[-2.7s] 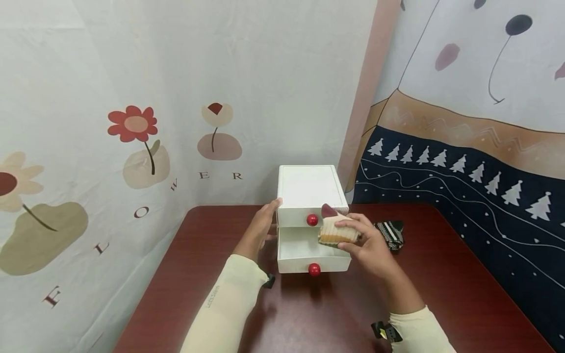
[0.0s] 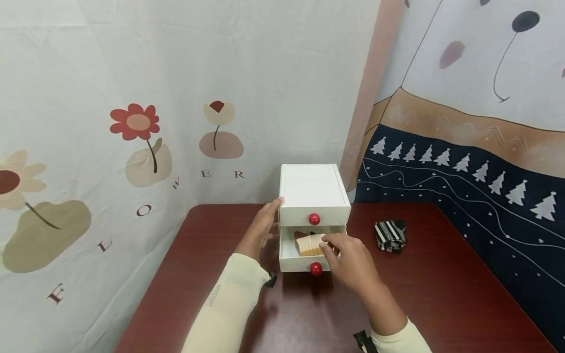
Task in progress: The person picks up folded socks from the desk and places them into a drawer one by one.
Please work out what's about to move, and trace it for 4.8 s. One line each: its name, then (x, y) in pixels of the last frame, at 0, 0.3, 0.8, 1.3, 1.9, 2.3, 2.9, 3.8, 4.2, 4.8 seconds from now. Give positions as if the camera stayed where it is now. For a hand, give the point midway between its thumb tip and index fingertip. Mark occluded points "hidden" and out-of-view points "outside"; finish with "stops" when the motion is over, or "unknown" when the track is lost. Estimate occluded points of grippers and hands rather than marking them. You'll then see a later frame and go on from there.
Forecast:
white drawer with red knob: (315, 262) (315, 262) (316, 262) (315, 253) (313, 239) (313, 235) stops
right hand: (314, 245) (316, 260) (310, 278) (309, 266) (305, 251) (305, 246) (306, 244) (303, 257) (304, 257) (304, 261)

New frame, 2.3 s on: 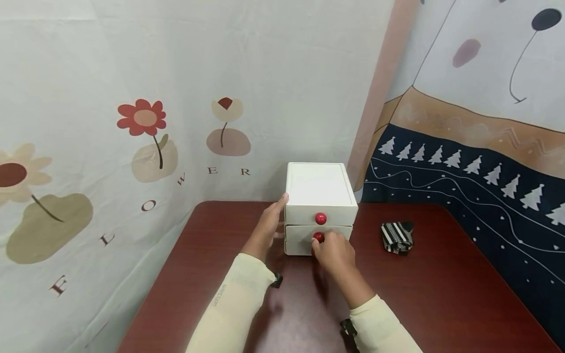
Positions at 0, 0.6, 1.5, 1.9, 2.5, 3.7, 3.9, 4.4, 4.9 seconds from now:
white drawer with red knob: (309, 249) (309, 249) (309, 249) (314, 247) (315, 253) (317, 276) (318, 278) stops
right hand: (311, 245) (311, 243) (308, 256) (309, 256) (309, 260) (310, 284) (310, 287) (310, 290) (323, 288)

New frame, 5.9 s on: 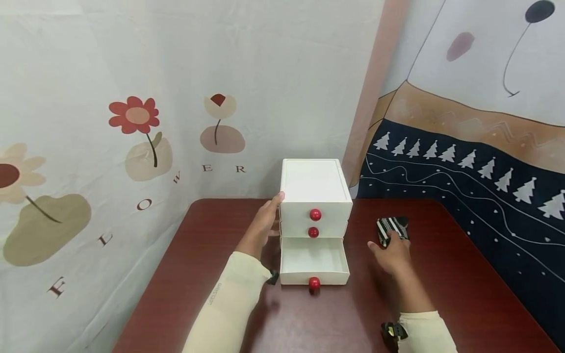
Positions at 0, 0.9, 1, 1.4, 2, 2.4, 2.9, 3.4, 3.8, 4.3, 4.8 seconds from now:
folded black and white striped socks: (392, 229) (391, 228) (391, 228) (390, 229) (384, 226) (382, 227) (383, 231) (374, 239) (363, 245) (336, 250) (321, 251)
right hand: (374, 237) (386, 226) (387, 226) (390, 229) (385, 228) (383, 226) (382, 231) (373, 240) (365, 245) (340, 251) (325, 253)

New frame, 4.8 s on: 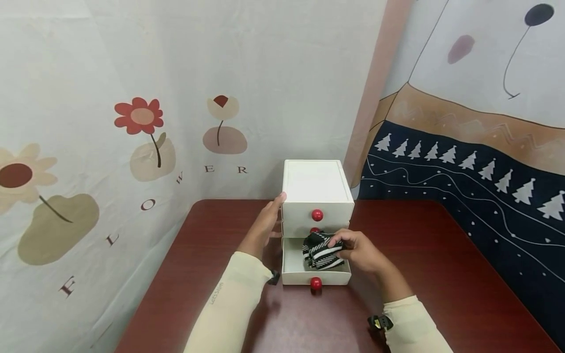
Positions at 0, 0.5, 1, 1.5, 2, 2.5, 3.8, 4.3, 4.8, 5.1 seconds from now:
folded black and white striped socks: (323, 251) (319, 253) (316, 255) (314, 255) (313, 256) (312, 256) (311, 247) (311, 247) hidden hidden
white drawer with red knob: (316, 277) (316, 277) (316, 277) (316, 277) (316, 277) (316, 277) (315, 268) (314, 253) (312, 245) (312, 244)
right hand: (327, 253) (322, 256) (318, 259) (315, 259) (316, 261) (315, 259) (306, 280) (305, 264) (305, 256) (305, 253)

